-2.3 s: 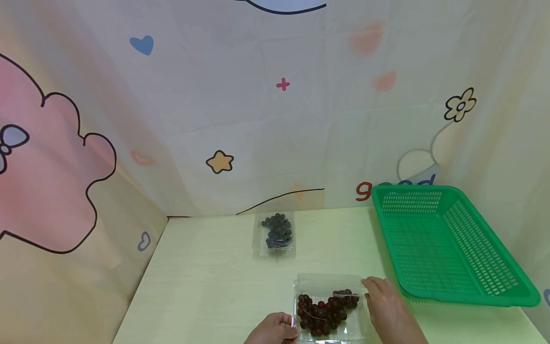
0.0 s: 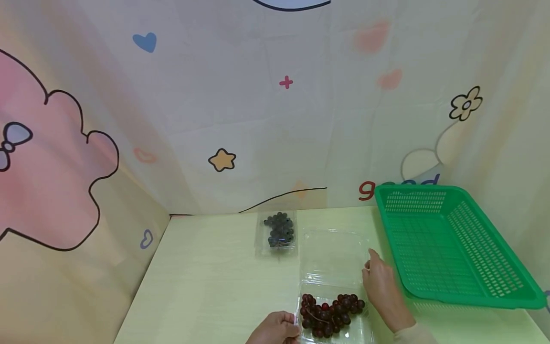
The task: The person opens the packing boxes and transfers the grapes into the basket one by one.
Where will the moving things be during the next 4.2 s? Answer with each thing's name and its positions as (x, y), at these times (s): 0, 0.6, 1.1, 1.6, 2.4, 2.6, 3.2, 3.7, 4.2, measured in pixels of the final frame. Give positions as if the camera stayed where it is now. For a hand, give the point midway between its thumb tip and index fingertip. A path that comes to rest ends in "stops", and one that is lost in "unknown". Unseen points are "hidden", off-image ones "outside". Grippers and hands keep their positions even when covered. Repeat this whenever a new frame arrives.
left hand: (301, 318) (301, 317) (301, 318) (301, 317) (301, 315) (301, 313) (298, 288) (300, 279) (301, 280)
right hand: (365, 254) (363, 265) stops

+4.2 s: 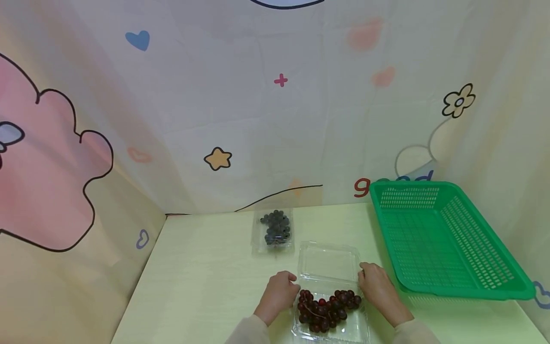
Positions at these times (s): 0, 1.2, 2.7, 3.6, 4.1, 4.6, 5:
right hand: (358, 263) (349, 261) (316, 278) (304, 291) (304, 294) stops

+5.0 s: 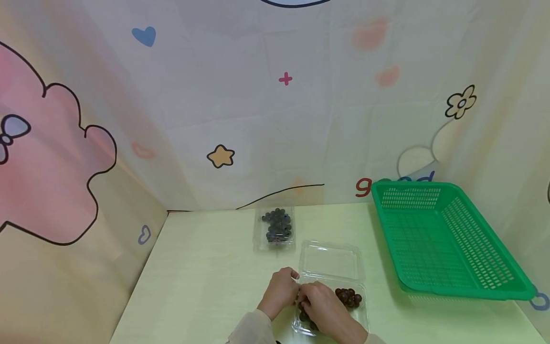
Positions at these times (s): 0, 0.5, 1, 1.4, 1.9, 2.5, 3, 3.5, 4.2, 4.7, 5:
bunch of red grapes: (327, 309) (327, 309) (328, 309) (327, 309) (326, 307) (328, 299) (331, 296) (333, 291) (338, 280) (344, 277) (349, 276)
right hand: (303, 293) (303, 293) (301, 296) (303, 293) (312, 287) (323, 277) (326, 274) (331, 267) (338, 255) (344, 250) (347, 247)

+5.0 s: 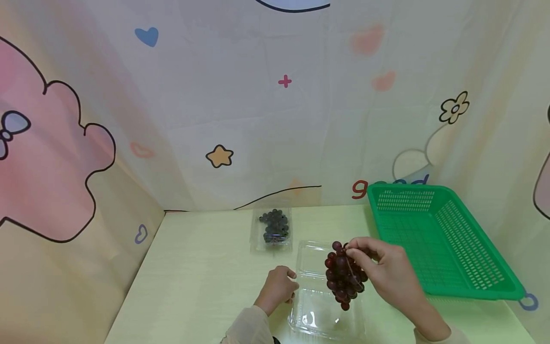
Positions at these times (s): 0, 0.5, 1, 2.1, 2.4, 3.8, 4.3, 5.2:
bunch of red grapes: (345, 274) (348, 271) (347, 266) (366, 255) (378, 250) (425, 237) (439, 235) (465, 236)
right hand: (344, 247) (348, 244) (347, 240) (367, 226) (380, 222) (430, 207) (445, 205) (473, 206)

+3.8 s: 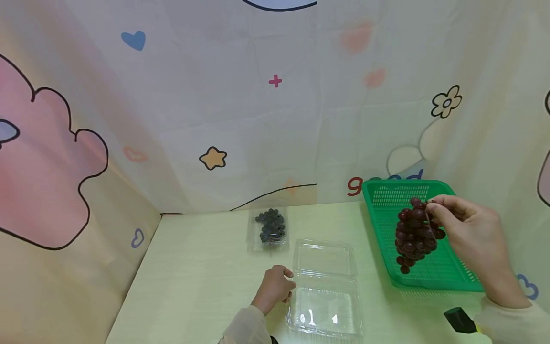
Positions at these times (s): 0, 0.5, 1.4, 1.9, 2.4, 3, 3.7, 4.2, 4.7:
bunch of red grapes: (418, 233) (432, 231) (458, 230) (474, 233) (480, 236) (474, 232) (468, 222) (463, 213) (454, 208)
right hand: (421, 202) (437, 200) (465, 200) (481, 201) (488, 204) (482, 202) (472, 194) (469, 188) (461, 182)

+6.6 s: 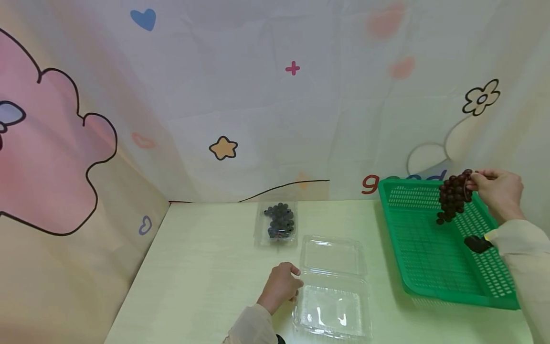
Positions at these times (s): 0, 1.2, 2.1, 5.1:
bunch of red grapes: (455, 196) (449, 198) (451, 213) hidden
right hand: (461, 173) (453, 180) (451, 196) unknown

